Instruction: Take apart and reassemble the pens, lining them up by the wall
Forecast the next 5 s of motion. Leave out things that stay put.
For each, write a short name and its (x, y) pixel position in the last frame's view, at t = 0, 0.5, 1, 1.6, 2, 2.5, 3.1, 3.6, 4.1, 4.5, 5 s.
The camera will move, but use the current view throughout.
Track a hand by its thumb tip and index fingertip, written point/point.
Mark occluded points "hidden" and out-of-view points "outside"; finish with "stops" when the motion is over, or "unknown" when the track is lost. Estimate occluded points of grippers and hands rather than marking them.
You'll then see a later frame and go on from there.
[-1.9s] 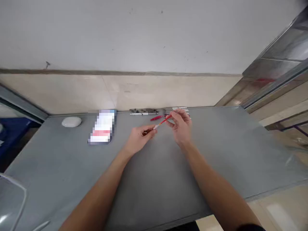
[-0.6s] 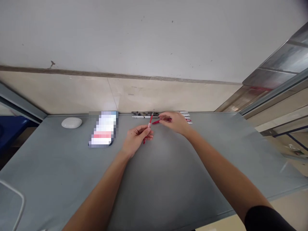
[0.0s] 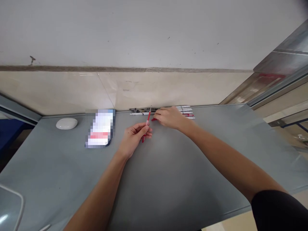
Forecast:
clear and red pen barrel with refill: (146, 130) (146, 129) (149, 131) (157, 137) (157, 138) stops
red pen grip section: (155, 119) (158, 110) (168, 123) (184, 116) (188, 115) (187, 116) (186, 117) (185, 118) (176, 121) (171, 125) (170, 126)
left hand: (150, 127)/(151, 125) (150, 127)/(150, 125) (153, 129)/(153, 127) (160, 139)/(162, 137) (161, 140)/(162, 138) (162, 140)/(162, 139) (162, 140)/(162, 139) (162, 140)/(162, 139) (161, 139)/(162, 139) (161, 140)/(162, 140) (162, 139)/(161, 142)
right hand: (161, 116)/(156, 118) (159, 112)/(152, 109) (170, 122)/(168, 120) (185, 116)/(186, 114) (189, 116)/(190, 114) (186, 116)/(188, 114) (186, 116)/(188, 115) (186, 116)/(186, 115) (177, 121)/(177, 118) (171, 125)/(173, 120) (173, 124)/(172, 122)

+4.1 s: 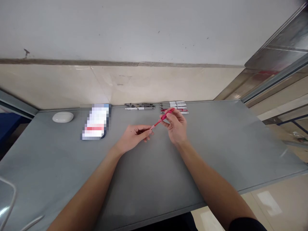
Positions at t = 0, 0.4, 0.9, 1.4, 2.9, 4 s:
red pen grip section: (167, 114) (162, 117) (161, 119) (164, 120) stops
right hand: (168, 114)/(169, 111) (162, 117)/(164, 113) (164, 117)/(163, 115) (165, 117)/(168, 116) (167, 116)/(169, 114) (169, 114)/(171, 113)

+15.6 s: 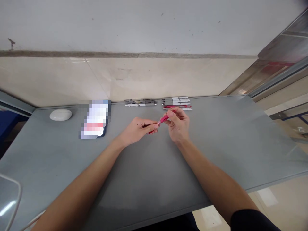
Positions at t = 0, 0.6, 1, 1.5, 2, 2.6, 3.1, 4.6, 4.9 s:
clear and red pen barrel with refill: (154, 127) (152, 130) (153, 129) (154, 124) (151, 119) (159, 110) (186, 111) (182, 116) (182, 115)
red pen grip section: (165, 117) (165, 119) (166, 119) (167, 115) (146, 96) (138, 111) (173, 118) (164, 118) (164, 118)
left hand: (159, 126)/(155, 134) (158, 127)/(155, 138) (159, 127)/(157, 135) (160, 124)/(157, 130) (152, 109)/(152, 113) (158, 112)/(156, 112) (152, 126)/(155, 125) (150, 130)/(148, 118) (150, 131)/(147, 118)
right hand: (168, 112)/(171, 113) (168, 115)/(171, 113) (169, 115)/(172, 114) (171, 110)/(173, 111) (179, 104)/(172, 110) (170, 110)/(167, 110) (195, 103)/(192, 105) (190, 110)/(190, 115) (190, 110)/(190, 115)

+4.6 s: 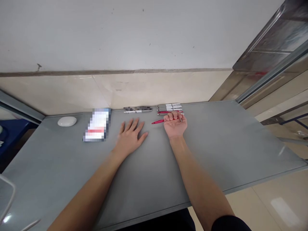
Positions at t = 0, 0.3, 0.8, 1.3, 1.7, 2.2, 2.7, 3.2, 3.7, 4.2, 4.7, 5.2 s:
clear and red pen barrel with refill: (173, 119) (173, 119) (172, 120) (172, 120) (172, 119) (171, 120) (172, 120) (172, 120) (173, 120) (172, 119) (168, 121) (162, 121)
red pen grip section: (158, 122) (158, 122) (157, 123) (157, 123) (157, 123) (157, 123) (157, 123) (158, 123) (158, 122) (157, 122) (157, 126) (150, 125)
right hand: (180, 114)/(180, 119) (180, 114)/(180, 118) (179, 114)/(179, 118) (181, 114)/(180, 118) (181, 114)/(180, 119) (178, 115)/(179, 119) (179, 115)/(180, 117) (180, 115)/(180, 119) (182, 114)/(181, 117) (183, 113)/(180, 117) (181, 114)/(174, 119) (177, 108)/(167, 114)

